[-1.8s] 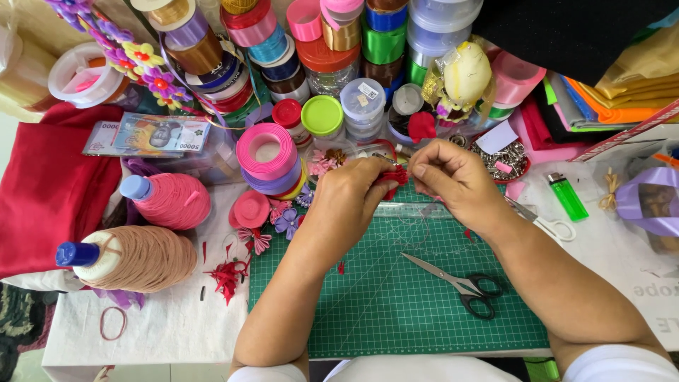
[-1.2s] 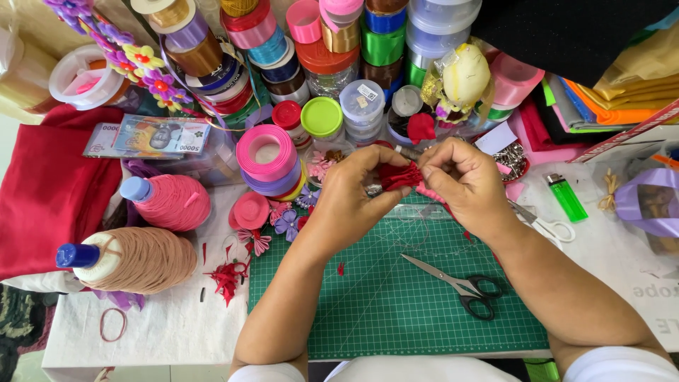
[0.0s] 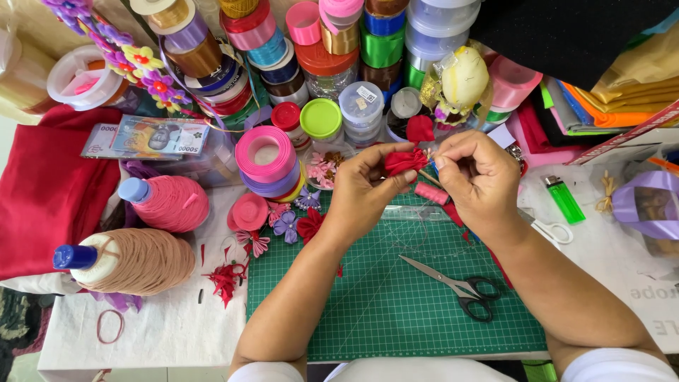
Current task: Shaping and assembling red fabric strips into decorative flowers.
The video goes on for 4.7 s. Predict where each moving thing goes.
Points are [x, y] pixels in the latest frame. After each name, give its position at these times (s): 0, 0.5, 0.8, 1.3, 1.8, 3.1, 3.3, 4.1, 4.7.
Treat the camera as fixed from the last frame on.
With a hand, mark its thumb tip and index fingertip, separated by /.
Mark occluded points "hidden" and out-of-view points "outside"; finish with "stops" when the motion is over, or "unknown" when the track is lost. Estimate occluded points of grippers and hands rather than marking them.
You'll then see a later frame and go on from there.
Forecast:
red fabric flower: [405, 162] [403, 166] [398, 159] [389, 158] [396, 166] [401, 166] [402, 165] [407, 180] [396, 210]
black-handled scissors: [458, 286] [458, 286] [458, 286] [458, 286] [458, 286] [458, 286] [458, 286] [467, 289] [469, 303]
sewing needle with thread: [431, 160] [430, 167] [413, 177] [417, 163] [416, 169] [413, 186] [410, 192] hidden hidden
left hand: [419, 175]/[411, 144] [414, 167]/[408, 154] [407, 159]/[401, 148] [390, 157]/[393, 155] [392, 166]/[399, 161] [402, 165]/[404, 160] [403, 167]/[403, 158] [408, 186]/[404, 175] [396, 214]/[391, 207]
right hand: [436, 154]/[440, 164] [435, 158]/[439, 167] [419, 174]/[421, 178] [427, 170]/[426, 158] [421, 170]/[418, 168] [414, 179]/[412, 177] [448, 172]/[445, 158] [490, 310]/[492, 295] [498, 327]/[497, 308]

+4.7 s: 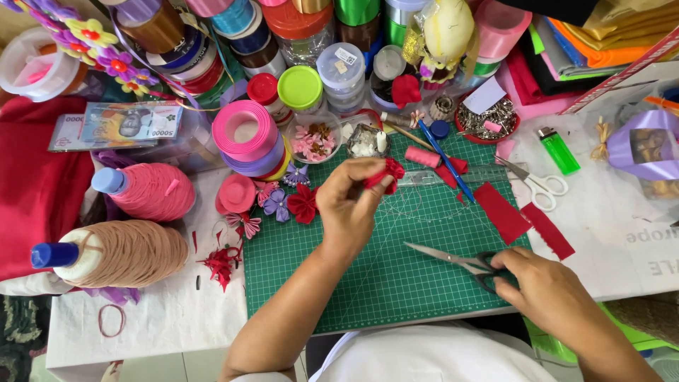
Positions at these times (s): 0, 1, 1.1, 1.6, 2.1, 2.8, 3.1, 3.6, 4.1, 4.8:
red fabric flower: [386, 175] [400, 196] [403, 197] [407, 198] [406, 204] [403, 206] [402, 206] [403, 207] [408, 214] [409, 216]
black-handled scissors: [469, 264] [430, 231] [428, 231] [430, 227] [432, 230] [435, 231] [436, 233] [438, 236] stops
left hand: [387, 179]/[381, 172] [402, 200]/[396, 196] [405, 201]/[399, 196] [411, 200]/[403, 196] [411, 206]/[407, 199] [400, 204]/[406, 199] [397, 204]/[406, 197] [398, 205]/[409, 200] [404, 213]/[416, 209] [411, 215]/[418, 209]
right hand: [498, 284]/[496, 266] [435, 264]/[413, 253] [430, 262]/[412, 253] [434, 264]/[419, 253] [427, 273]/[437, 247] [430, 270]/[460, 261] [431, 270]/[460, 265] [435, 272]/[460, 268] stops

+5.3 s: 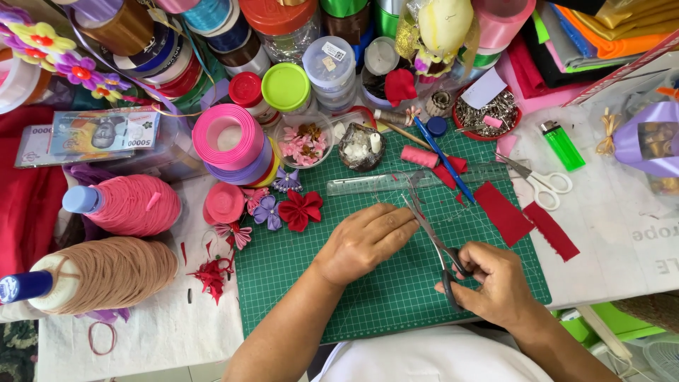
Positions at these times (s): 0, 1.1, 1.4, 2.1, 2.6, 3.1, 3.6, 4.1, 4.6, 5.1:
red fabric flower: hidden [399, 218] [400, 219] [382, 206] [389, 212] [400, 223] [400, 226] [400, 228] [400, 225] [389, 202]
black-handled scissors: [439, 247] [444, 241] [437, 241] [441, 235] [435, 238] [435, 236] [434, 241] [437, 248] [440, 251] [436, 230]
left hand: [408, 229]/[417, 222] [400, 220]/[398, 210] [401, 221]/[401, 212] [383, 208]/[382, 202] [388, 214]/[391, 208] [402, 225]/[404, 217] [402, 226]/[400, 221] [402, 228]/[401, 224] [402, 226]/[403, 221] [393, 204]/[390, 203]
right hand: [435, 285]/[466, 279] [442, 289]/[450, 264] [432, 288]/[453, 255] [438, 282]/[458, 254] [432, 287]/[453, 251] [432, 286]/[455, 248] [431, 287]/[463, 264] [437, 290]/[469, 276] [436, 286]/[471, 281] [428, 268]/[463, 241]

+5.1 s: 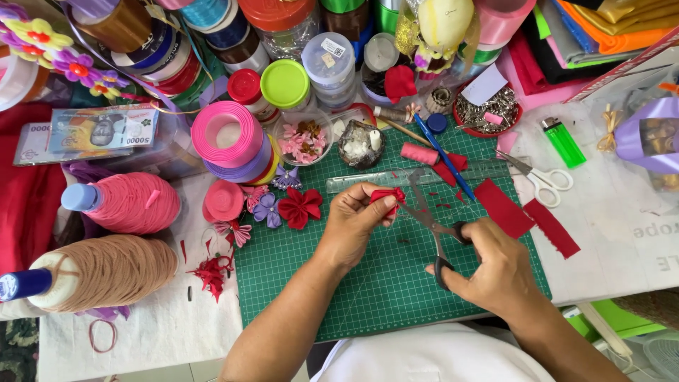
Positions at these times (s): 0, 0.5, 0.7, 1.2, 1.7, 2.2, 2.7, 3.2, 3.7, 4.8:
left hand: [393, 202]/[390, 202] [395, 205]/[394, 202] [395, 204]/[394, 203] [400, 204]/[394, 203] [399, 205]/[391, 205] [399, 206]/[392, 203] [401, 207]/[392, 203] stops
right hand: [428, 267]/[463, 240] [422, 262]/[456, 239] [421, 261]/[456, 238] [429, 260]/[452, 240] [429, 261]/[451, 248] [429, 262]/[451, 253] [429, 263]/[450, 254] [429, 266]/[453, 258] [427, 266]/[452, 260] [423, 273]/[462, 266]

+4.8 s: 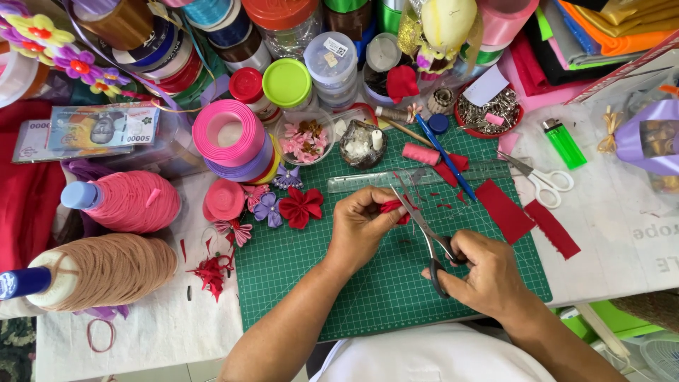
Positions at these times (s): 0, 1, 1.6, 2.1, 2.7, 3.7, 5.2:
red fabric flower: [396, 210] [397, 208] [397, 212] [397, 213] [401, 211] [398, 222] [394, 234]
black-handled scissors: [429, 233] [440, 229] [435, 229] [437, 227] [450, 220] [457, 254] [446, 261]
sewing needle with thread: hidden hidden hidden hidden hidden [403, 243] [384, 259]
left hand: [404, 210]/[400, 207] [412, 211]/[403, 203] [412, 212]/[406, 204] [407, 211]/[403, 204] [409, 213]/[403, 207] [407, 226]/[398, 215] [396, 239]/[386, 233]
right hand: [424, 272]/[463, 265] [439, 262]/[462, 251] [441, 259]/[461, 251] [446, 257]/[466, 245] [451, 254]/[463, 258] [461, 287]/[459, 278] [454, 295]/[477, 277]

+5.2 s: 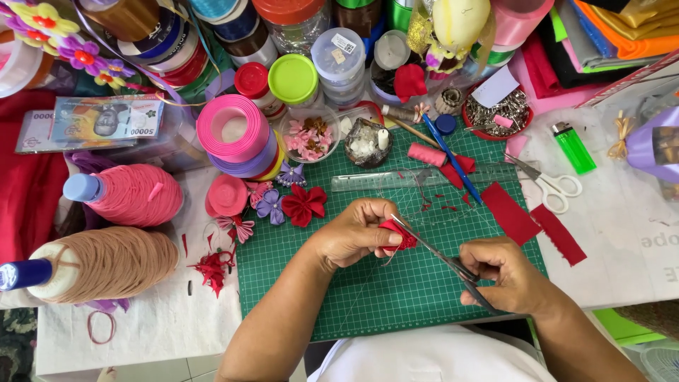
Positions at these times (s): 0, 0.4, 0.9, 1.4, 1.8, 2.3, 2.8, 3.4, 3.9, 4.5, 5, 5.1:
red fabric flower: [398, 236] [397, 235] [381, 200] [384, 202] [389, 203] [391, 199] [386, 201] [395, 213] [381, 209] [380, 208] [385, 207] [386, 207]
black-handled scissors: [451, 264] [449, 266] [542, 192] stops
sewing needle with thread: [387, 260] [387, 258] [390, 220] [400, 219] [403, 218] [410, 222] [416, 213] [426, 194] [407, 189] [413, 192] [413, 199] [413, 199]
left hand: [400, 240]/[390, 234] [399, 237]/[390, 233] [386, 202]/[378, 198] [391, 203]/[386, 197] [398, 204]/[391, 197] [393, 199]/[393, 195] [392, 200]/[388, 195] [408, 215]/[409, 204] [400, 193]/[389, 192] [407, 197]/[408, 197] [411, 197]/[411, 202] [412, 197]/[411, 202]
right hand: [457, 299]/[482, 281] [450, 295]/[477, 286] [548, 218]/[563, 208] [472, 224]/[469, 200] [407, 216]/[407, 223] [410, 223]/[414, 236] [420, 211]/[423, 216] [432, 183]/[432, 190] [417, 186]/[418, 196] [423, 179]/[415, 180] [413, 187]/[405, 188] [413, 187]/[405, 188]

